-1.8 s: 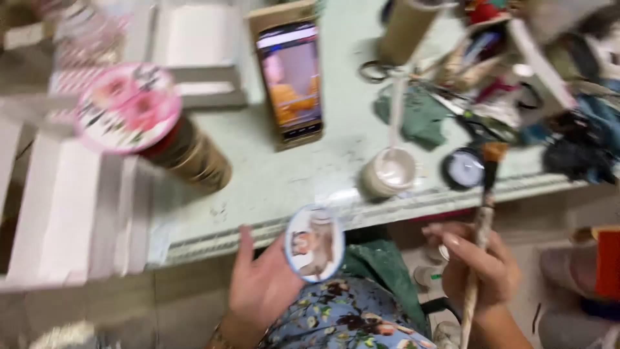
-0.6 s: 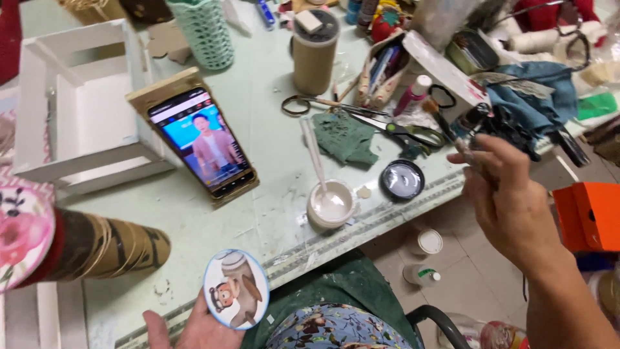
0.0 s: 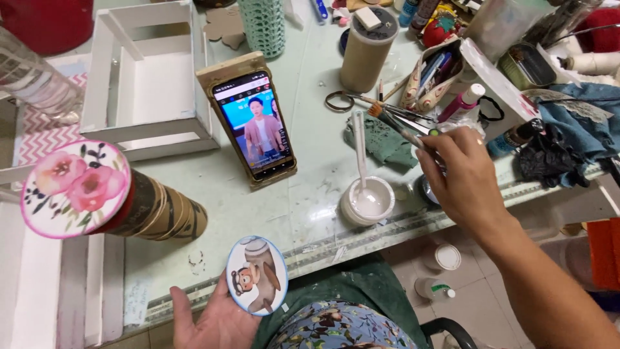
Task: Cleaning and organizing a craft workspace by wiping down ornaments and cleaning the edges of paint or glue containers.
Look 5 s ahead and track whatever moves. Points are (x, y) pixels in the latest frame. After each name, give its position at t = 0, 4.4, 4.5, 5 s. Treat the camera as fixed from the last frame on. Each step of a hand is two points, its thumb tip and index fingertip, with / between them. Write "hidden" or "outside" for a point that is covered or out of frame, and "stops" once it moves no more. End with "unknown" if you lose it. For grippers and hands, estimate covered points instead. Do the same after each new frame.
oval bear ornament with blue rim: (257, 275) (192, 308) (176, 318) (151, 326)
long wooden paintbrush: (426, 147) (404, 151) stops
white bottle with blue cap: hidden hidden (323, 187) (211, 230)
left hand: (172, 282)/(245, 250) (114, 312)/(195, 273) (80, 335)/(177, 283) (34, 342)/(155, 267)

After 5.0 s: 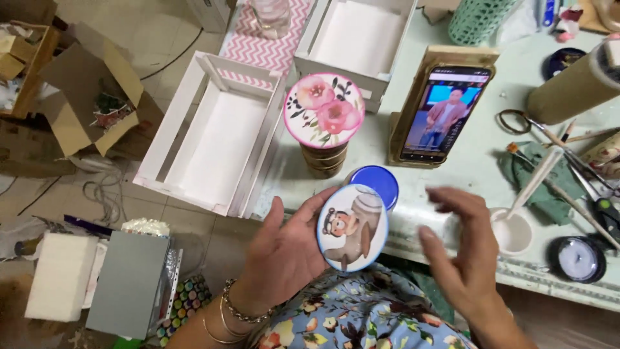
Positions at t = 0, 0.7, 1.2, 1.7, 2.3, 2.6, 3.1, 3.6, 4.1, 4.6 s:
oval bear ornament with blue rim: (352, 228) (365, 217) (364, 217) (370, 200) (370, 202) (370, 188) (355, 132) stops
white bottle with blue cap: (374, 186) (374, 186) (374, 186) hidden hidden hidden (355, 154) (355, 150) stops
round pink floral ornament: (324, 111) (324, 111) (324, 111) (324, 111) (324, 111) (320, 115) (277, 124) stops
tall brown container with rubber bands: (325, 160) (325, 160) (325, 160) (325, 160) (325, 160) (321, 162) (297, 161) stops
left hand: (281, 196)/(348, 187) (296, 196)/(354, 181) (291, 199)/(346, 179) (311, 191)/(338, 168) (318, 180)/(279, 141) (340, 163)/(307, 130) (319, 167)/(272, 144) (320, 208)/(272, 170) (322, 317)/(339, 313) (288, 307)/(307, 291)
right hand: (426, 228)/(438, 195) (411, 224)/(393, 208) (407, 219)/(400, 202) (412, 199)/(411, 181) (362, 236)/(391, 182) (359, 209)/(390, 167) (359, 161)/(385, 129) (381, 192)/(380, 186) (421, 207)/(471, 184) (469, 266)/(572, 277)

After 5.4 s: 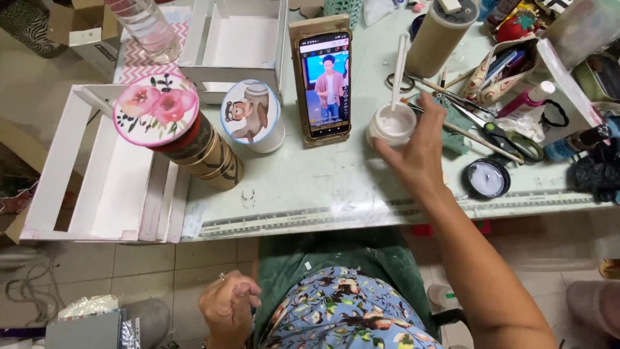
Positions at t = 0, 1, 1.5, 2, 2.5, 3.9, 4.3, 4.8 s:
long wooden paintbrush: (465, 133) (465, 133) (465, 133) (465, 133) (465, 133) (448, 210) (447, 200) (456, 206)
small white glue jar: (392, 126) (369, 90) (371, 83) (378, 135) (363, 183) stops
white plastic palette knife: (399, 74) (372, 38) (374, 32) (379, 87) (339, 138) (305, 154) stops
left hand: (240, 282)/(257, 292) (286, 206)/(310, 197) (313, 178)/(331, 178) (332, 155)/(338, 154) (350, 143)/(339, 144) (324, 146)/(310, 164) (320, 141)/(306, 160) (316, 139)/(305, 154)
right hand: (373, 139)/(419, 94) (449, 123)/(452, 108) (353, 81)/(374, 61) (374, 151)/(382, 91) (372, 199)/(354, 137) (413, 185)/(406, 182) (404, 172)/(401, 172) (411, 177)/(408, 178)

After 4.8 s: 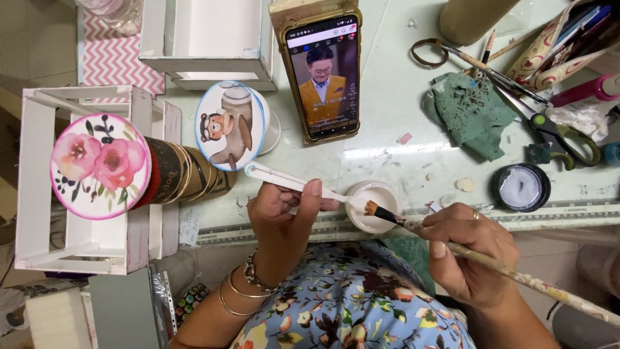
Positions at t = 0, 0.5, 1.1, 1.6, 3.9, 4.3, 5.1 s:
long wooden paintbrush: (484, 260) (493, 258) (505, 199) (503, 251) (437, 197) (530, 246) (533, 274)
white plastic palette knife: (302, 186) (301, 188) (299, 203) (303, 213) (350, 264) (351, 270) (372, 261)
left hand: (318, 185)/(305, 200) (312, 186)/(297, 209) (308, 201)/(319, 208) (316, 215)/(318, 212) (312, 332)/(326, 312) (354, 302)/(340, 293) (381, 271)/(374, 266)
right hand: (434, 241)/(431, 234) (446, 239)/(444, 237) (481, 195)/(476, 199) (449, 233)/(445, 229) (452, 195)/(447, 188) (464, 232)/(462, 224) (479, 254)/(475, 245)

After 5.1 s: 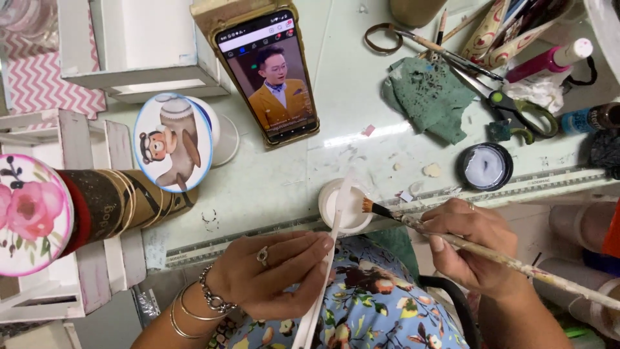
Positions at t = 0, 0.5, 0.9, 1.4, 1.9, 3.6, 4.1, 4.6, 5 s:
long wooden paintbrush: (484, 253) (461, 230) (435, 219) (492, 182) outside outside outside outside (469, 113)
white plastic palette knife: (326, 262) (348, 229) (380, 191) (474, 150) outside outside outside outside (475, 77)
black jar lid: (484, 167) (484, 167) (484, 167) (484, 167) (484, 167) hidden (281, 234) (252, 291) (246, 313)
white plate with blue roller and painting tools: hidden hidden hidden hidden outside outside outside outside (389, 126)
left hand: (336, 271)/(326, 268) (358, 248)/(352, 241) (398, 207)/(396, 208) (457, 238)/(461, 235) (489, 211)/(494, 142) unknown
right hand: (434, 238)/(431, 229) (436, 223)/(441, 212) (412, 241)/(421, 203) (480, 211)/(500, 180) (599, 180)/(597, 167) outside outside outside (444, 128)/(443, 116)

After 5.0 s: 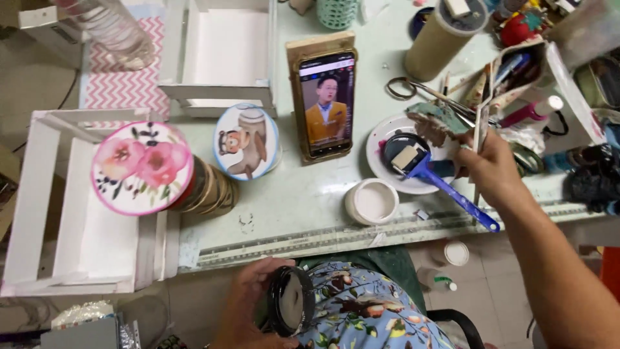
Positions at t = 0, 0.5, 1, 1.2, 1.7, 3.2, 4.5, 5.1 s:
long wooden paintbrush: (480, 141) (460, 120) (435, 143) (422, 128) (414, 136) stops
small white glue jar: (372, 202) (372, 202) (372, 202) (372, 202) (372, 202) (372, 202) (372, 202) (361, 208)
white plastic palette knife: (482, 116) (462, 107) (421, 125) (412, 120) (401, 127) stops
black jar lid: (290, 301) (294, 296) (304, 287) (301, 284) (304, 277) (304, 228) (303, 195) (303, 195)
white plate with blue roller and painting tools: (409, 155) (402, 133) (389, 144) stops
paint-stained green cloth: (436, 116) (436, 116) (436, 116) (436, 116) (436, 116) (436, 116) (439, 101) (477, 202)
left hand: (294, 334)/(276, 263) (300, 324)/(280, 258) (310, 313)/(292, 249) (307, 311)/(287, 249) (311, 308)/(293, 242) (314, 254)/(291, 200) (372, 233)/(336, 176) (381, 229)/(355, 171)
right hand: (460, 153)/(459, 143) (447, 135)/(454, 133) (414, 150)/(428, 150) (418, 136)/(435, 134) (422, 114)/(421, 114) (463, 137)/(468, 118) (445, 91)/(458, 90) (489, 203)/(500, 188)

